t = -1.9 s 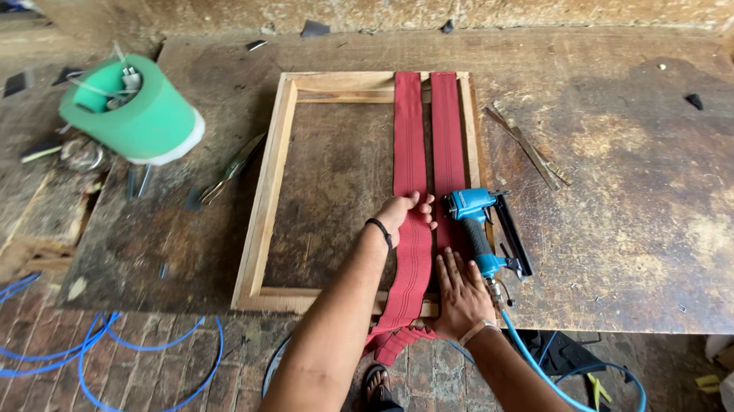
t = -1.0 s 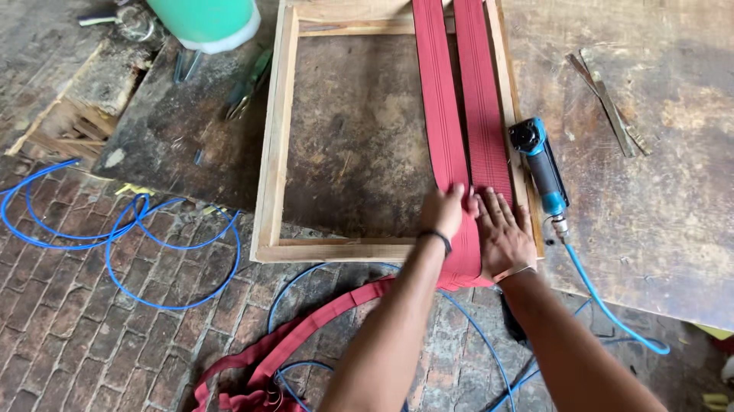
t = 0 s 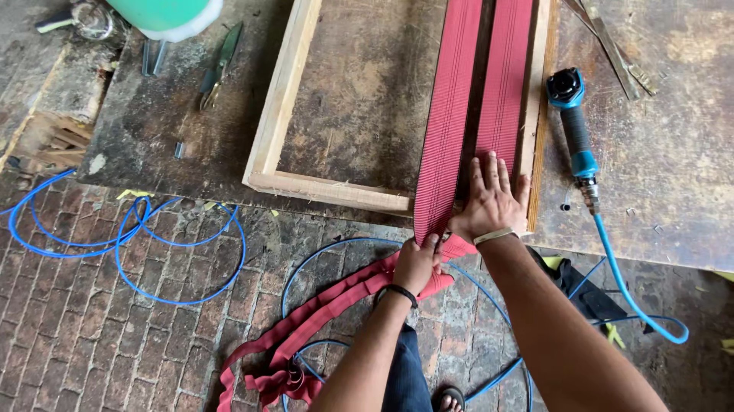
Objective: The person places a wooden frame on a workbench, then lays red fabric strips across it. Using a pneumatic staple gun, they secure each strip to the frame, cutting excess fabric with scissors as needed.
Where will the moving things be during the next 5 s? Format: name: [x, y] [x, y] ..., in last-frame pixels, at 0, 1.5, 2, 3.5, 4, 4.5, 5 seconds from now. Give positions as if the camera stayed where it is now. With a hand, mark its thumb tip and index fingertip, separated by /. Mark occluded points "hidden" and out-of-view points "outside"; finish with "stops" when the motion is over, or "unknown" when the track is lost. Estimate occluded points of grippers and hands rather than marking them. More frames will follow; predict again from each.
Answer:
blue pneumatic staple gun: [573, 124] [573, 124] [573, 124] [410, 219] [408, 230] [482, 215] [525, 109]
wooden frame: [407, 86] [400, 96] [408, 87] [408, 126] stops
red fabric strip: [505, 86] [490, 93] [498, 79] [480, 108] stops
red fabric strip: [447, 114] [433, 117] [443, 107] [441, 135] [439, 135] [429, 119] [451, 90]
left hand: [437, 235]/[441, 252] [423, 246]/[424, 270] [426, 243]/[417, 255] [427, 265]/[413, 279] [430, 270]/[417, 284] [427, 255]/[428, 264] [423, 261]/[426, 267]
right hand: [460, 217]/[481, 156] [431, 239]/[434, 155] [437, 227]/[446, 156] [423, 285]/[436, 298] [420, 288]/[437, 298] [492, 266]/[510, 228] [503, 163]/[505, 121]

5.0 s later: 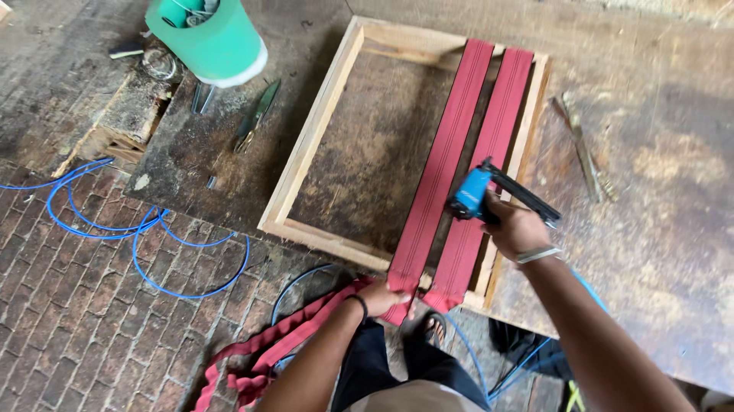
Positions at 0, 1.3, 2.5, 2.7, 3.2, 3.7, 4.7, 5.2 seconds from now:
blue pneumatic staple gun: [495, 197] [468, 184] [473, 188] stops
large metal scissors: [257, 117] [255, 124] [543, 347] [526, 330] [492, 307] [487, 310] [459, 285] [451, 292]
red fabric strip: [486, 172] [486, 172] [464, 232] [462, 233] [458, 231] [467, 234] [479, 147] [479, 147]
red fabric strip: [442, 166] [429, 225] [429, 225] [429, 225] [429, 225] [429, 225] [437, 205] [436, 196]
left hand: [410, 297]/[413, 302] [260, 143]/[255, 140] [443, 303]/[414, 289] [437, 306]/[430, 305] [438, 305]/[429, 302] [443, 312]/[436, 311] [410, 281]/[410, 282] [406, 284]/[399, 285]
right hand: [482, 226]/[487, 191] [444, 225]/[462, 180] [564, 375]/[565, 377] [545, 357]/[549, 358] [514, 329]/[528, 331] [506, 330]/[518, 333] [482, 305]/[487, 305] [462, 309]/[475, 309]

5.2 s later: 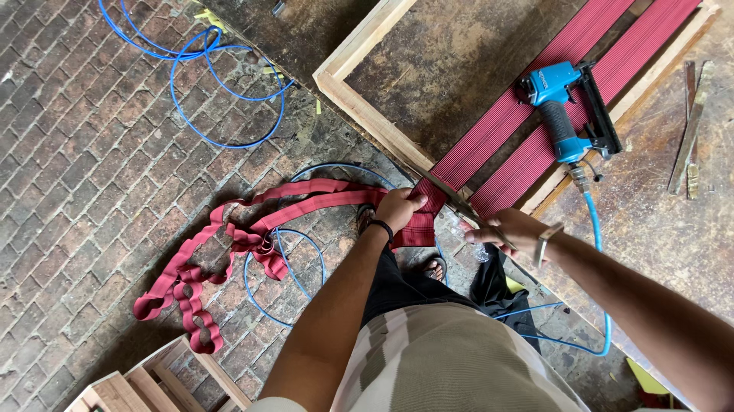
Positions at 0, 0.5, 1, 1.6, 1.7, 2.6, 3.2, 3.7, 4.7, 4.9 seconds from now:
blue pneumatic staple gun: [567, 110] [567, 110] [567, 110] [567, 110] [553, 116] [423, 231] [402, 213] [415, 267] [452, 256] [452, 253]
large metal scissors: [470, 213] [449, 168] [389, 33] [413, 30] stops
red fabric strip: [505, 114] [509, 33] stops
red fabric strip: hidden [341, 115] outside [398, 55] stops
red fabric strip: hidden [329, 151] [350, 107] [377, 48] [381, 38] stops
left hand: [426, 197]/[418, 197] [335, 64]/[337, 79] outside [466, 5]/outside [445, 82]/[446, 83] [427, 180]/[429, 175] [417, 153]/[431, 153] [430, 184]/[442, 174] [471, 189]/[483, 191] [471, 186]/[485, 188]
right hand: [472, 238]/[485, 246] [458, 207]/[476, 216] [380, 63]/[397, 78] [467, 119]/[498, 97] [509, 141]/[564, 114] [408, 229]/[411, 245] [392, 207]/[383, 227] [403, 256]/[397, 266] [442, 249]/[434, 266] [438, 243]/[431, 263]

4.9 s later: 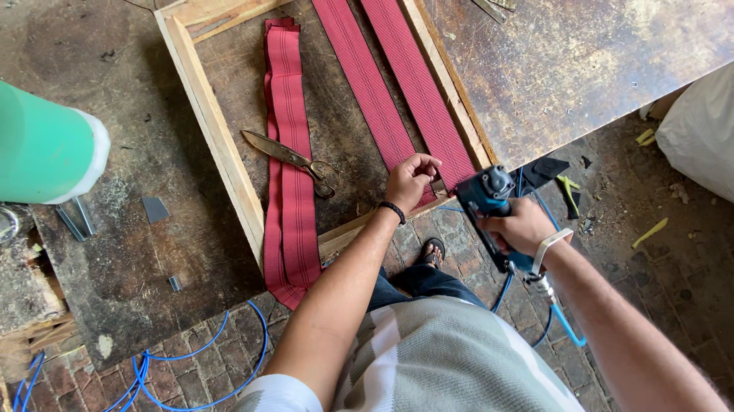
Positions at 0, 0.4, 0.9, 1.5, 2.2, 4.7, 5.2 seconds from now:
blue pneumatic staple gun: [493, 214] [515, 187] [468, 127] [473, 140] [473, 140] [468, 88] outside
large metal scissors: [291, 160] [291, 160] [297, 155] [219, 167] [186, 203] stops
red fabric strip: [296, 183] [296, 183] [296, 183] [310, 172] [378, 150] [348, 86] [346, 79]
red fabric strip: [273, 189] [273, 189] [273, 189] [273, 189] [283, 129] [264, 8] [264, 8]
left hand: [428, 175]/[437, 165] [373, 163]/[379, 152] [337, 157]/[293, 164] [235, 167]/[228, 163] [297, 159]/[299, 156] outside outside
right hand: [478, 222]/[493, 234] [494, 197]/[503, 185] [460, 152]/[456, 118] [318, 203]/[344, 175] [395, 166]/[393, 145] [454, 102]/[462, 92] outside

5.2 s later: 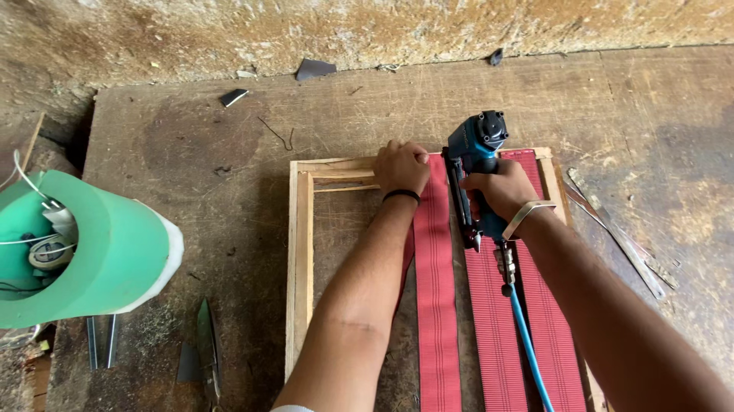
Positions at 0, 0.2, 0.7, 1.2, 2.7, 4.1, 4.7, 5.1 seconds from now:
blue pneumatic staple gun: [476, 172] [467, 170] [463, 169] [450, 175] [532, 252] [522, 236] [414, 192] [408, 193]
red fabric strip: [436, 292] [438, 290] [441, 292] [447, 294] [447, 323] stops
red fabric strip: [406, 263] [406, 263] [406, 263] [406, 263] [431, 339] [364, 318] [376, 309] [383, 301]
left hand: [419, 158]/[423, 160] [418, 160]/[422, 160] [423, 160]/[421, 159] [422, 175]/[411, 143] [414, 309]/[415, 300] [377, 172]/[381, 173] stops
right hand: [463, 183]/[468, 189] [458, 182]/[463, 186] [453, 182]/[457, 187] [442, 185]/[448, 191] [449, 293]/[442, 282] [509, 281]/[547, 226] [409, 204]/[417, 213] [404, 208]/[408, 210]

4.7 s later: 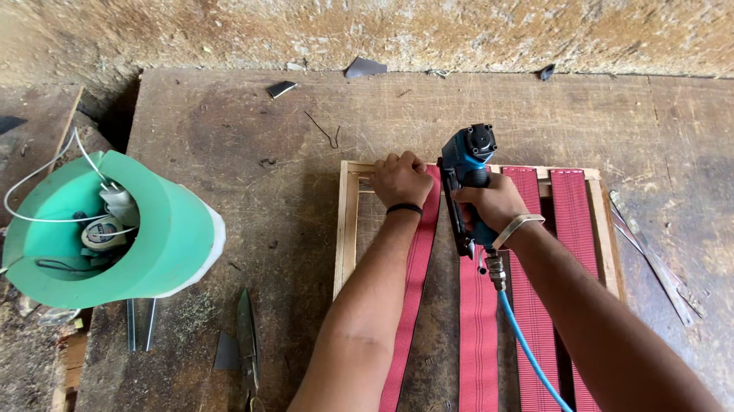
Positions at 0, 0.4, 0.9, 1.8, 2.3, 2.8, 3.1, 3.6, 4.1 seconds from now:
blue pneumatic staple gun: [468, 183] [461, 184] [455, 182] [529, 232] [580, 310] stops
red fabric strip: [478, 303] [478, 303] [478, 303] [478, 303] [468, 326] [478, 318] [482, 340] [468, 395] [457, 357]
red fabric strip: [413, 292] [419, 285] [421, 287] [396, 321] stops
left hand: [416, 168]/[415, 168] [414, 166]/[417, 168] [425, 196]/[415, 197] [419, 256]/[408, 242] [480, 345]/[481, 341] [491, 340]/[502, 348] outside outside outside
right hand: [455, 194]/[462, 204] [451, 198]/[454, 201] [442, 193]/[443, 194] [520, 252]/[534, 221] outside/[550, 375] outside outside outside outside

